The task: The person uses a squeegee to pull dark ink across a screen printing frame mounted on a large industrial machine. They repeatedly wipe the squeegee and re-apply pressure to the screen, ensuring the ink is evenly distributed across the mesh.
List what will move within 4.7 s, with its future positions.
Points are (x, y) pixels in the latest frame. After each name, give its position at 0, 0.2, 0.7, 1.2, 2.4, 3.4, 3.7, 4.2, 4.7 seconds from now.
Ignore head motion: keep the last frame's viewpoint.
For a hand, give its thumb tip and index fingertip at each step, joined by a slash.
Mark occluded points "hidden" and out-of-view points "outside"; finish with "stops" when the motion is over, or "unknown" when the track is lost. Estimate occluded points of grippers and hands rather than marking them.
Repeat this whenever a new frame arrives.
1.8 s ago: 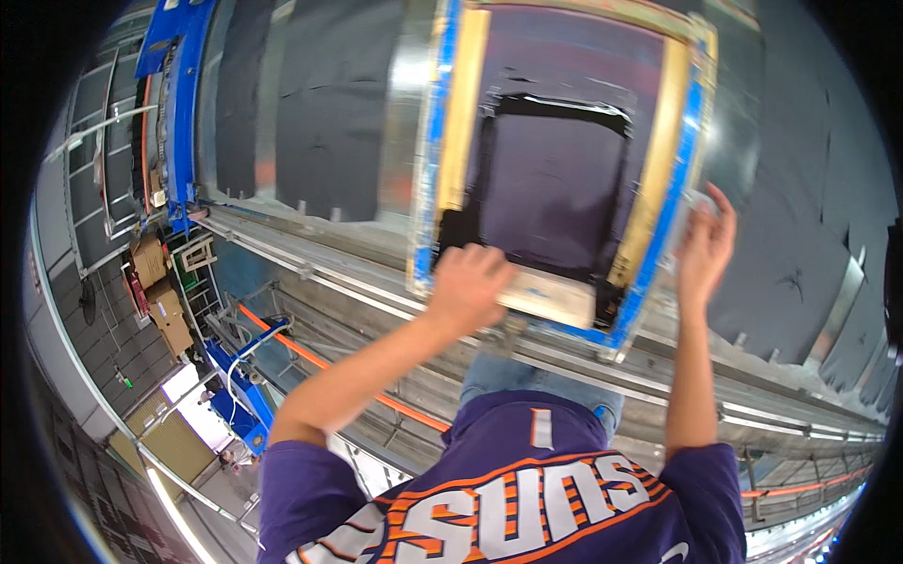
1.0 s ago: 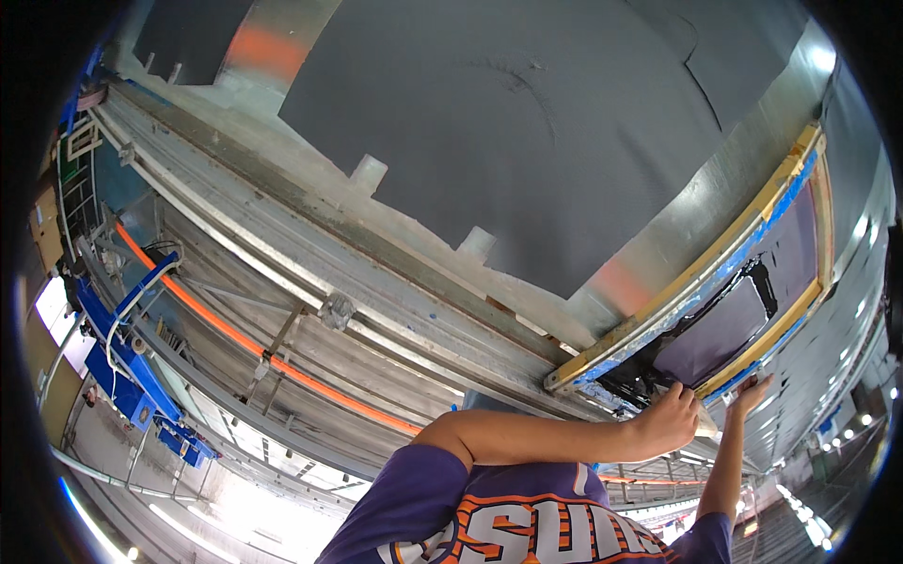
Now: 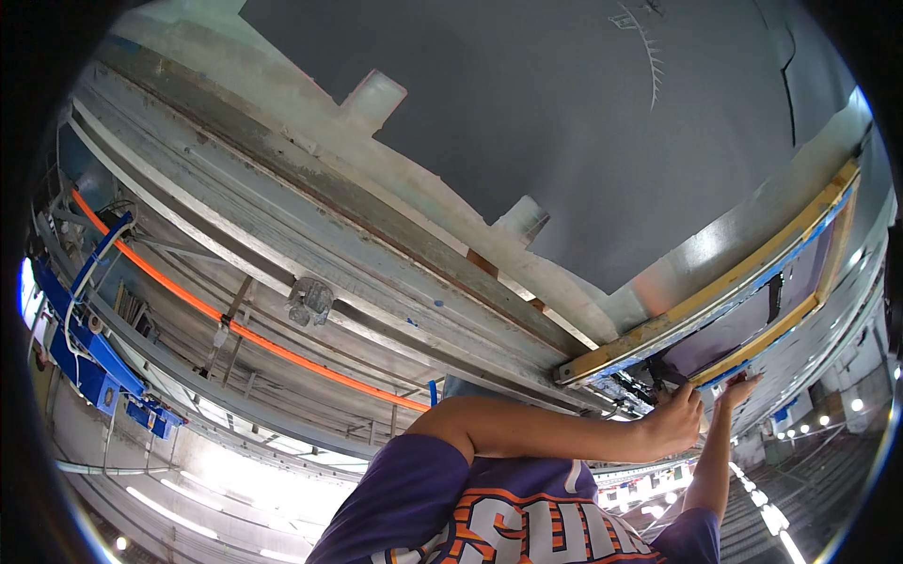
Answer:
wooden screen printing frame with blue tape: (748, 307) (751, 305) (727, 284) (727, 279) (734, 301) stops
wooden squeegee: (701, 419) (702, 417) (675, 407) (672, 382) (656, 335) (774, 309) (671, 358) (661, 343) (722, 325)
left hand: (678, 432)/(676, 413) (675, 431)/(675, 414) (648, 404)/(664, 396) (652, 377)/(676, 377) (642, 340)/(649, 312) (768, 296)/(784, 289) (647, 346)/(676, 346) (648, 346)/(652, 310) (712, 301)/(728, 299)
right hand: (762, 374)/(741, 374) (762, 373)/(742, 372) (742, 358)/(749, 354) (752, 318)/(747, 305) (747, 356)/(763, 350) (764, 332)/(774, 322) (667, 378)/(689, 367) (667, 369)/(669, 357) (716, 351)/(733, 338)

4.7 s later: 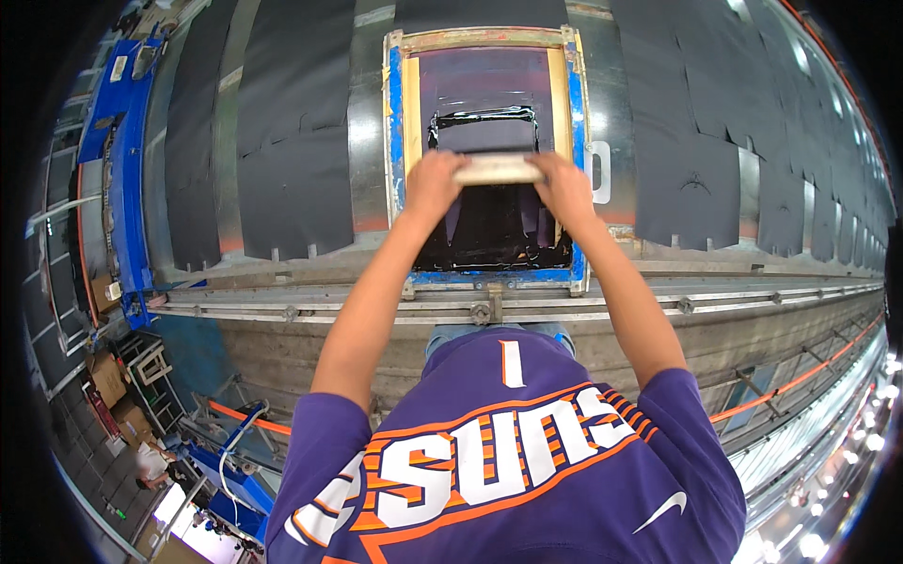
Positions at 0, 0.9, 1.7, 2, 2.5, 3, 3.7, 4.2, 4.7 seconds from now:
wooden screen printing frame with blue tape: (485, 152) (446, 150) (338, 172) (304, 176) stops
wooden squeegee: (497, 171) (456, 257) (322, 244) (304, 197) (308, 240) (310, 205) (308, 176) (315, 241) (298, 132)
left hand: (454, 177)/(466, 161) (427, 277)/(434, 252) (301, 259)/(310, 237) (280, 216)/(293, 195) (286, 250)/(294, 235) (286, 215)/(292, 201) (285, 186)/(290, 176) (298, 257)/(298, 240) (278, 152)/(281, 138)
right hand: (542, 180)/(529, 160) (564, 110)/(568, 106) (388, 144)/(403, 138) (300, 162)/(309, 130) (337, 247)/(324, 229) (341, 211)/(329, 192) (338, 181)/(330, 164) (337, 246)/(345, 231) (320, 133)/(328, 117)

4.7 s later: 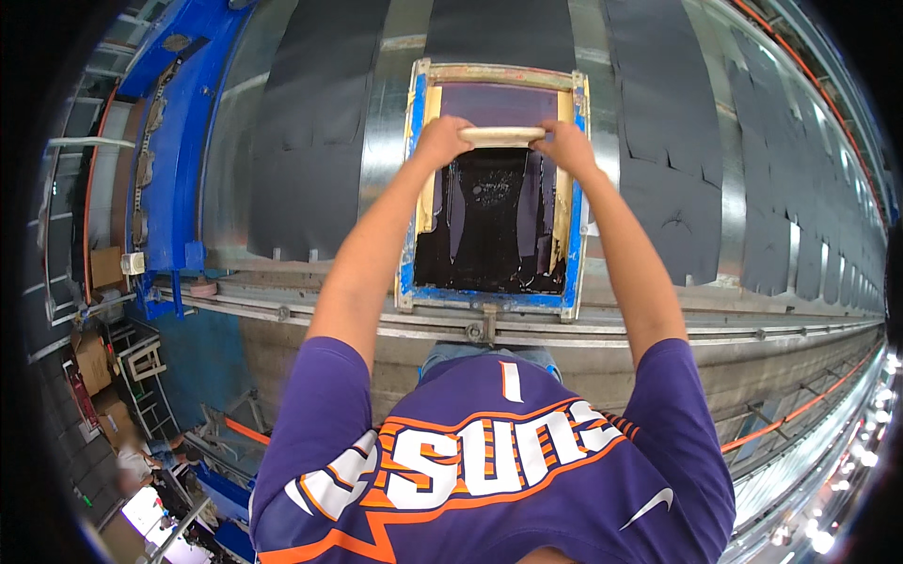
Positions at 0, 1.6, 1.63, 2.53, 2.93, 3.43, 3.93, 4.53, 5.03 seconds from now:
wooden screen printing frame with blue tape: (495, 180) (320, 179) stops
wooden squeegee: (501, 135) (320, 257) (320, 257) (326, 182) (322, 195) (321, 254) (333, 153) (319, 261) (325, 169)
left hand: (466, 147)/(471, 133) (308, 274)/(308, 256) (306, 273)/(307, 256) (301, 189)/(311, 178) (299, 202)/(306, 192) (296, 253)/(303, 244) (308, 163)/(314, 152) (299, 264)/(302, 253) (303, 182)/(312, 165)
right hand: (533, 146)/(540, 133) (409, 159)/(414, 156) (408, 159)/(413, 156) (352, 188)/(348, 171) (349, 200)/(347, 184) (352, 264)/(343, 243) (360, 159)/(359, 144) (346, 269)/(347, 254) (350, 175)/(362, 169)

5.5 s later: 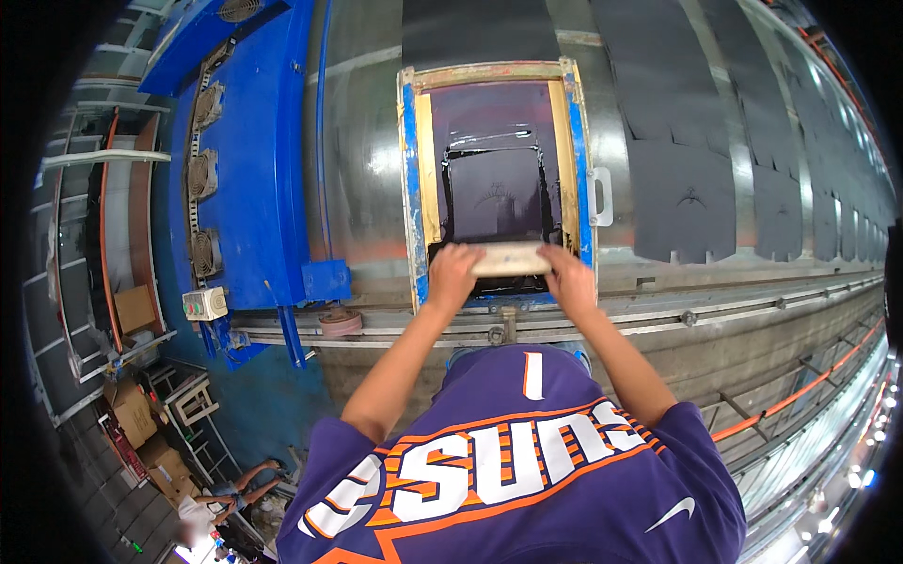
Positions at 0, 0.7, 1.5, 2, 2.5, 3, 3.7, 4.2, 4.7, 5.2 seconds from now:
wooden screen printing frame with blue tape: (495, 180) (498, 173) (467, 162) (297, 338) (272, 438) (212, 424) (159, 337) (142, 209) (140, 139) (178, 49)
wooden squeegee: (508, 259) (466, 251) (373, 249) (302, 452) (315, 520) (257, 497) (172, 404) (122, 265) (110, 189) (145, 84)
left hand: (467, 265)/(481, 252) (457, 272)/(450, 259) (357, 269)/(372, 257) (306, 472)/(317, 450) (322, 532)/(328, 521) (258, 506)/(268, 498) (167, 409)/(180, 409) (122, 277)/(128, 273) (107, 189)/(115, 190) (137, 93)/(143, 91)
right hand: (551, 271)/(541, 250) (590, 159)/(591, 153) (606, 117)/(596, 106) (317, 227)/(314, 226) (235, 367)/(235, 367) (190, 371)/(195, 374) (143, 302)/(147, 304) (140, 186)/(142, 188) (141, 118)/(145, 114) (174, 37)/(178, 35)

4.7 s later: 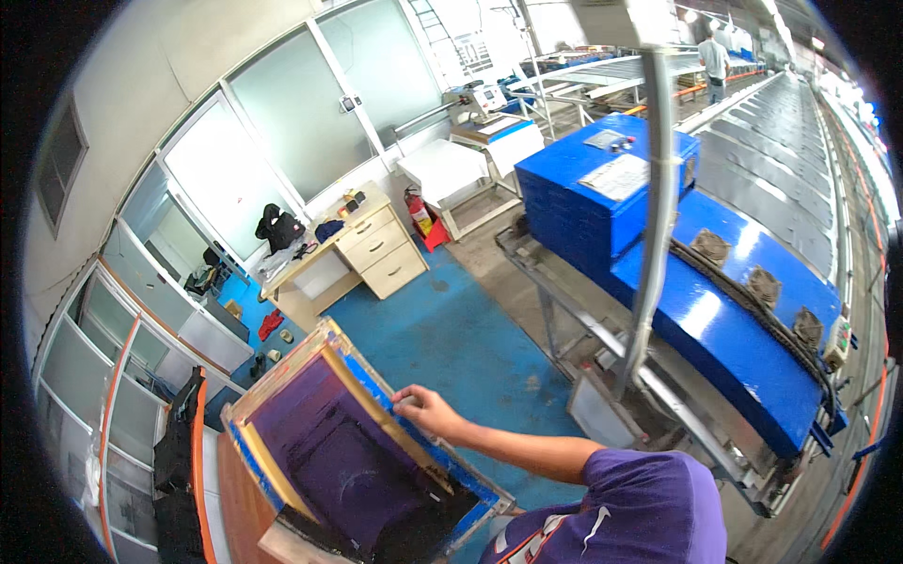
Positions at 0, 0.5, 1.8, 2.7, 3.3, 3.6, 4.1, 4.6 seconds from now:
wooden screen printing frame with blue tape: (353, 454) (377, 297) (507, 145) (597, 115) (676, 128) (699, 133) (718, 163) (717, 161)
wooden squeegee: (303, 544) (311, 351) (463, 147) (560, 109) (657, 113) (688, 119) (714, 151) (713, 143)
left hand: (307, 546)/(309, 545) (301, 361)/(302, 365) (453, 142)/(458, 150) (554, 104)/(557, 112) (654, 108)/(657, 115) (684, 114)/(688, 123) (713, 145)/(712, 155) (709, 140)/(712, 144)
right hand: (396, 410)/(394, 403) (424, 270)/(425, 271) (541, 149)/(541, 150) (619, 117)/(618, 119) (687, 144)/(690, 146) (705, 148)/(709, 153) (714, 182)/(718, 188) (712, 181)/(715, 188)

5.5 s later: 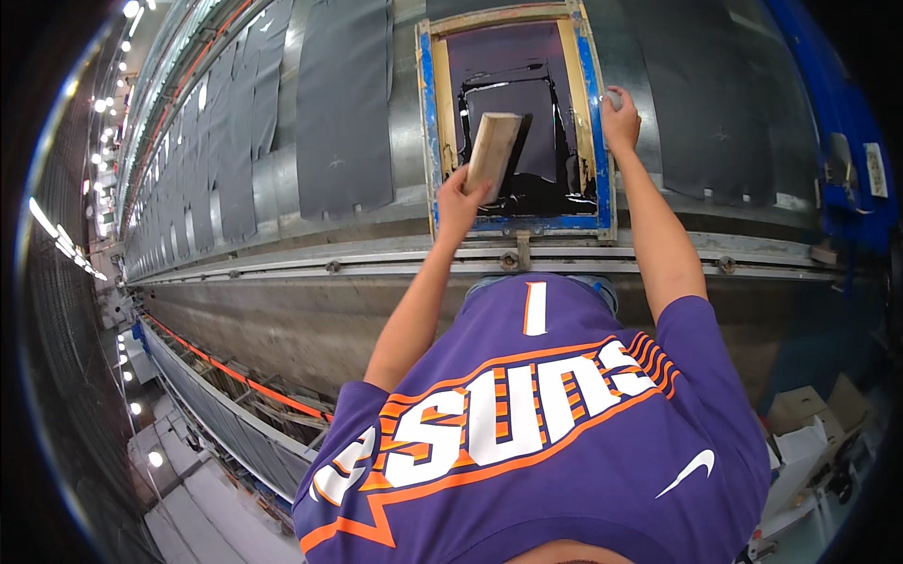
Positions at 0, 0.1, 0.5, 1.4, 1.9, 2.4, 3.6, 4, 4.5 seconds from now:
wooden screen printing frame with blue tape: (512, 120) (507, 121) (512, 128) (512, 120) (516, 120) (545, 103) (694, 116) (682, 125) (689, 127)
wooden squeegee: (495, 158) (489, 157) (514, 174) (527, 144) (524, 191) (553, 192) (688, 173) (696, 187) (692, 95)
left hand: (488, 183)/(477, 170) (476, 182)/(465, 168) (491, 185)/(497, 166) (490, 155)/(508, 138) (493, 210)/(504, 182) (526, 216)/(534, 187) (674, 195)/(671, 177) (679, 199)/(674, 184) (661, 101)/(673, 88)
right hand: (604, 96)/(611, 88) (603, 96)/(611, 87) (601, 102)/(611, 91) (561, 154)/(551, 134) (604, 106)/(613, 96) (626, 67)/(630, 67) (756, 117)/(756, 113) (749, 122)/(749, 117) (718, 110)/(712, 95)

